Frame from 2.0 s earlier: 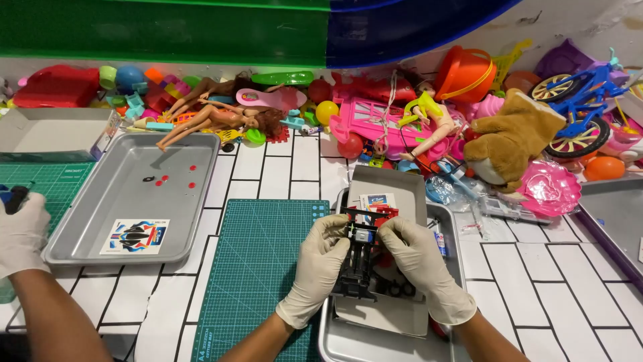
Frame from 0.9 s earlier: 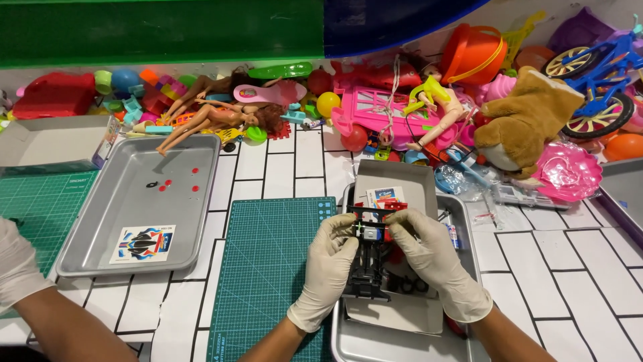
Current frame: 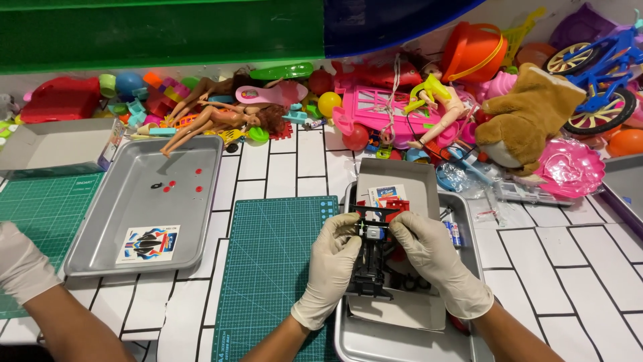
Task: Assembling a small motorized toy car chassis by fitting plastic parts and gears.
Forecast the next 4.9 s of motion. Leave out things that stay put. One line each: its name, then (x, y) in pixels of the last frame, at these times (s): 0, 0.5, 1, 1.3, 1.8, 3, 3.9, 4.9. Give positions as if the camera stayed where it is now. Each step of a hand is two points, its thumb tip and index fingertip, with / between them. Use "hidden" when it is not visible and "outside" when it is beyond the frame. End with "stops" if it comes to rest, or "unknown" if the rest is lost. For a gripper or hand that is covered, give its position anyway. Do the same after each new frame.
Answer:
black toy car chassis with motor: (372, 251) (372, 253) (373, 253) (373, 252) (372, 252) (372, 250) (370, 253) (346, 234)
left hand: (360, 238)/(357, 218) (359, 238)/(356, 221) (359, 238)/(355, 223) (359, 238)/(355, 219) (358, 238)/(354, 218) (359, 237)/(356, 219) (359, 237)/(354, 221) (336, 226)/(325, 203)
right hand: (392, 226)/(391, 231) (393, 226)/(394, 232) (394, 225)/(394, 233) (392, 228)/(390, 225) (393, 226)/(391, 228) (392, 224)/(393, 230) (393, 227)/(391, 229) (382, 259)/(383, 246)

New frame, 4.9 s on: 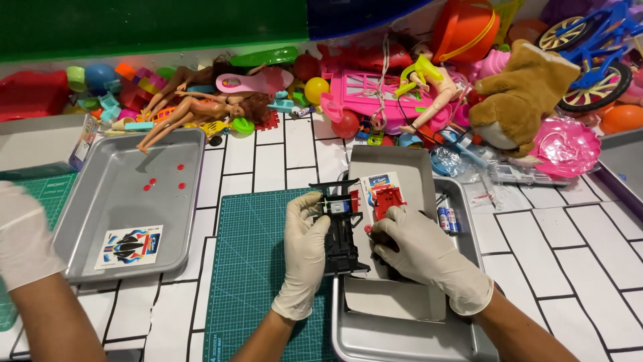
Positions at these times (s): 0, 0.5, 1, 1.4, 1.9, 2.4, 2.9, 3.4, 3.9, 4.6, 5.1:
black toy car chassis with motor: (341, 227) (336, 224) (337, 226) (341, 228) (344, 232) (354, 239) (361, 244) stops
left hand: (329, 220)/(316, 195) (323, 216)/(315, 190) (324, 216)/(318, 190) (327, 216)/(323, 192) (330, 218)/(326, 199) (344, 224)/(337, 207) (352, 230)/(347, 211) stops
right hand: (378, 251)/(379, 237) (382, 244)/(385, 237) (381, 232)/(381, 227) (379, 231)/(368, 219) (379, 229)/(370, 217) (388, 214)/(380, 209) (387, 217)/(386, 220) stops

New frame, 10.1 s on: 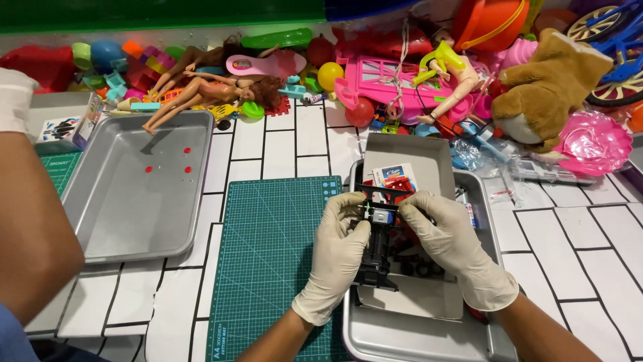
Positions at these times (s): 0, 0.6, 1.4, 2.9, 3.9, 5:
black toy car chassis with motor: (378, 237) (367, 227) (360, 225) (360, 223) (357, 222) (362, 212)
left hand: (366, 224)/(363, 198) (355, 215)/(347, 193) (347, 214)/(337, 192) (348, 212)/(336, 188) (344, 212)/(335, 190) (352, 212)/(326, 175)
right hand: (404, 209)/(403, 212) (401, 203)/(398, 200) (391, 225)/(399, 220) (394, 238)/(401, 232) (393, 232)/(395, 221) (386, 231)/(381, 200)

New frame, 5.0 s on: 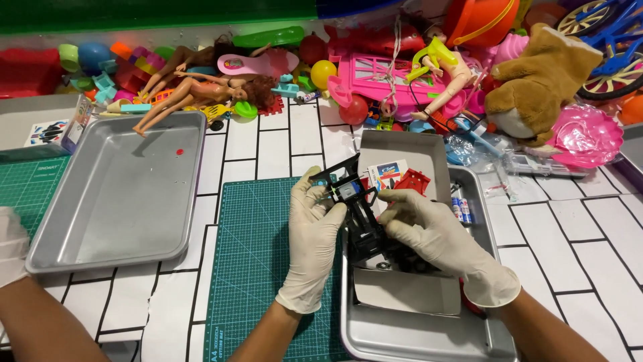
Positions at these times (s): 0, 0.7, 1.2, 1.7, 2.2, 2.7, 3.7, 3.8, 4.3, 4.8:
black toy car chassis with motor: (358, 209) (347, 210) (352, 214) (372, 225) (375, 229) (374, 228) (374, 230) (373, 228) (358, 215) (349, 207)
small black wheel: hidden hidden hidden (403, 203) (400, 204) (400, 204) (399, 206) (398, 203) (371, 185) (344, 173)
left hand: (348, 210)/(321, 173) (338, 203)/(322, 178) (335, 206)/(325, 181) (358, 216)/(350, 191) (363, 217)/(355, 195) (362, 217)/(356, 194) (365, 218)/(358, 196) (362, 217)/(353, 194) (353, 206)/(334, 183) (332, 193)/(319, 186)
right hand: (383, 227)/(377, 196) (406, 201)/(401, 188) (430, 251)/(432, 236) (408, 207)/(402, 192) (402, 205)/(401, 191) (401, 204)/(400, 191) (398, 205)/(396, 192) (402, 203)/(404, 186) (435, 246)/(430, 237) (414, 215)/(400, 206)

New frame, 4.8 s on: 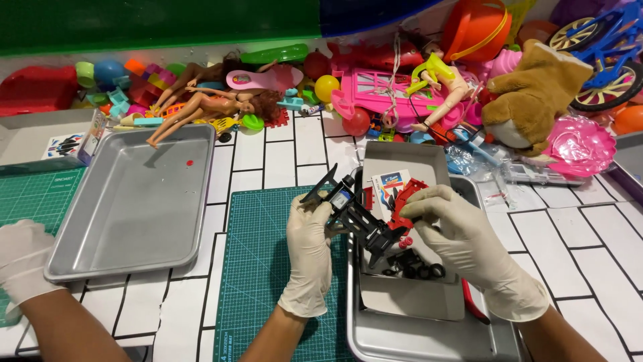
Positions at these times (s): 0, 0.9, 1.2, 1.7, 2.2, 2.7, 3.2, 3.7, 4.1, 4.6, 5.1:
black toy car chassis with motor: (353, 213) (370, 198) (384, 200) (358, 190) (369, 194) stops
small black wheel: (348, 181) (338, 184) (338, 190) (339, 201) (348, 209) stops
small black wheel: hidden hidden (436, 184) (405, 214) (399, 222) stops
left hand: (336, 200)/(324, 193) (340, 203)/(330, 189) (360, 218)/(345, 189) (367, 227)/(364, 200) (375, 230)/(369, 205) (375, 229)/(369, 205) (376, 231)/(369, 208) (375, 229)/(369, 206) (375, 230)/(369, 207) (375, 230)/(371, 203) (376, 232)/(371, 210)
right hand: (416, 221)/(402, 212) (424, 198)/(417, 189) (441, 187)/(436, 176) (409, 222)/(410, 216) (403, 229)/(402, 213) (402, 230)/(400, 217) (404, 231)/(399, 216) (402, 230)/(397, 214) (399, 232)/(397, 217) stops

